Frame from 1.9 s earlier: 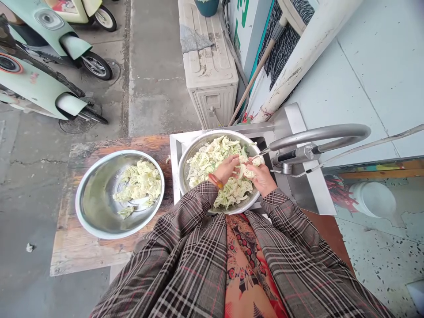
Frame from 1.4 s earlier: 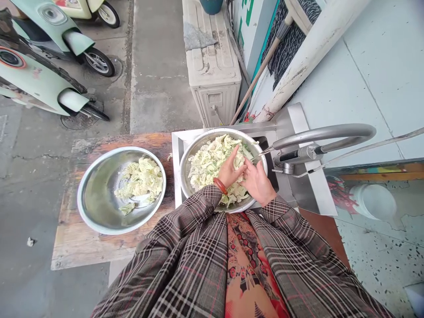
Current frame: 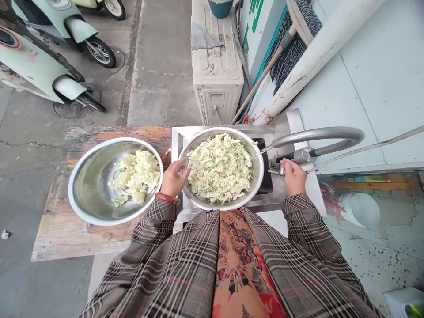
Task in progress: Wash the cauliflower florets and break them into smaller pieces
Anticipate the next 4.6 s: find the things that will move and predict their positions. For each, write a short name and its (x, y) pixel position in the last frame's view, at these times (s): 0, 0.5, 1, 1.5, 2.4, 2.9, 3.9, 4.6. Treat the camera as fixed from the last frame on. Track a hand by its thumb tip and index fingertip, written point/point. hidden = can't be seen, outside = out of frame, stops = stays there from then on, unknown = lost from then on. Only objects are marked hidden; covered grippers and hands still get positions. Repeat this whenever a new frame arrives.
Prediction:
left hand: (191, 169)/(188, 160) (201, 173)/(200, 169) (200, 171)/(198, 168) (203, 171)/(201, 168) (205, 171)/(205, 167) (211, 180)/(214, 173) (211, 175)/(214, 169) (207, 169)/(208, 169)
right hand: (285, 163)/(283, 159) (273, 168)/(273, 170) (275, 168)/(272, 170) (277, 169)/(272, 170) (276, 167)/(270, 167) (226, 184)/(224, 171) (227, 168)/(224, 162) (220, 175)/(214, 167)

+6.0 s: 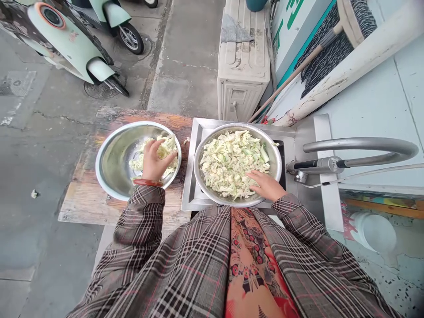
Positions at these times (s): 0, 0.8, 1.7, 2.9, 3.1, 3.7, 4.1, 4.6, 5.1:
handful of cauliflower florets: hidden hidden (257, 174) (236, 171) (237, 170) (231, 167) (176, 156) hidden hidden
left hand: (177, 153)/(165, 141) (223, 176)/(228, 170) (223, 167)/(222, 164) (233, 169)/(230, 169) (236, 173)/(234, 169) (241, 171)/(236, 158) (183, 154)/(176, 143) (207, 149)/(208, 140) (215, 157)/(218, 148)
right hand: (250, 186)/(244, 173) (245, 173)/(242, 163) (262, 162)/(252, 159) (238, 173)/(235, 170) (239, 171)/(237, 167) (248, 166)/(236, 156) (252, 143)/(250, 136) (261, 157)/(256, 153) (252, 159)/(250, 157)

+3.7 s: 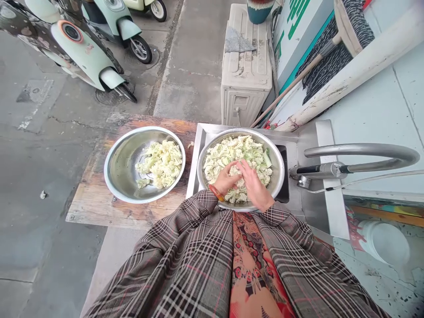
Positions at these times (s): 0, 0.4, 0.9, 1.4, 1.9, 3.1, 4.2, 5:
handful of cauliflower florets: (235, 171) (181, 160) hidden hidden hidden hidden hidden hidden
left hand: (244, 175)/(239, 162) (188, 158)/(181, 147) (211, 153)/(212, 145) (218, 161)/(222, 153) (223, 167)/(224, 159) (226, 163)/(231, 158) unknown
right hand: (251, 170)/(239, 161) (255, 148)/(253, 141) (264, 161)/(259, 158) (255, 164)/(253, 162) (259, 161)/(256, 161) (255, 159)/(256, 149) (248, 157)/(249, 153) (246, 156)/(244, 153)

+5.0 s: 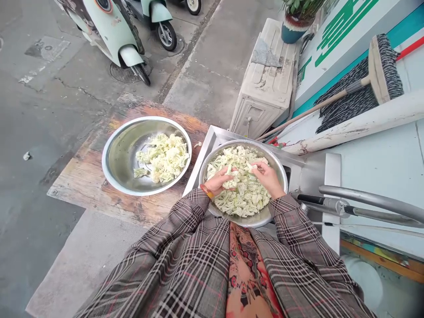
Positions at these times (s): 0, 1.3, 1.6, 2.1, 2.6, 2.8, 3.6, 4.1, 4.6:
handful of cauliflower florets: (230, 179) (224, 179) (196, 163) (179, 146) hidden hidden hidden hidden hidden
handful of cauliflower florets: hidden hidden hidden hidden hidden hidden (254, 157) (262, 173) (204, 166)
left hand: (236, 178)/(238, 171) (229, 178)/(230, 169) (198, 160)/(199, 154) (189, 152)/(188, 143) (233, 157)/(231, 157) (224, 161)/(225, 156) (239, 162)/(236, 161) (237, 162)/(235, 161) (209, 164)/(208, 157)
right hand: (252, 169)/(251, 165) (234, 174)/(229, 170) (235, 154)/(232, 146) (262, 155)/(255, 150) (241, 165)/(237, 160) (257, 158)/(253, 158) (262, 157)/(260, 156) (265, 173)/(263, 171) (211, 165)/(205, 155)

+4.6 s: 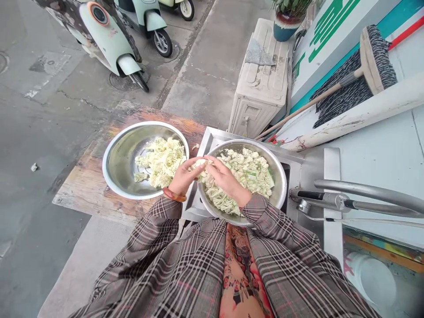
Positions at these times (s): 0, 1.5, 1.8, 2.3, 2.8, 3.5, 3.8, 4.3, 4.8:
small cauliflower scrap: (195, 147) (195, 147) (195, 147) (195, 147) (195, 147) (203, 137) (207, 132) hidden hidden
left hand: (205, 165)/(205, 159) (198, 155)/(201, 151) (165, 165)/(167, 157) (127, 163)/(126, 160) (189, 143)/(191, 141) (199, 146)/(199, 144) (208, 133)/(212, 132) (230, 156)/(232, 156) (233, 137)/(231, 141)
right hand: (207, 166)/(202, 157) (240, 167)/(240, 165) (230, 168)/(231, 166) (181, 151)/(178, 147) (240, 174)/(238, 172) (251, 158)/(243, 151) (252, 166)/(249, 167) (251, 161)/(248, 153) (286, 162)/(272, 159)

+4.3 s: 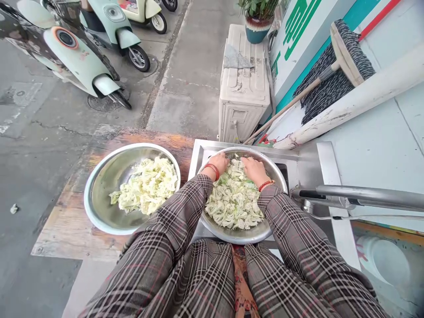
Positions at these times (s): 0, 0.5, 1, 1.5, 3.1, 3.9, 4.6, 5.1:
handful of cauliflower florets: hidden (221, 156) (218, 164) (215, 173) (232, 192) hidden hidden hidden
small cauliflower cluster: hidden (273, 171) (259, 169) hidden hidden hidden hidden hidden
large cauliflower floret: hidden hidden hidden hidden hidden hidden (258, 179) (242, 180)
left hand: (224, 166)/(226, 165) (223, 148)/(222, 152) (235, 166)/(237, 162) (217, 167)/(217, 166) (231, 193)/(234, 185) unknown
right hand: (246, 167)/(241, 159) (282, 165)/(267, 163) (258, 174)/(253, 173) (236, 172)/(233, 167) (240, 191)/(236, 185) (243, 176)/(238, 173) (265, 188)/(267, 181) (244, 195)/(248, 189)

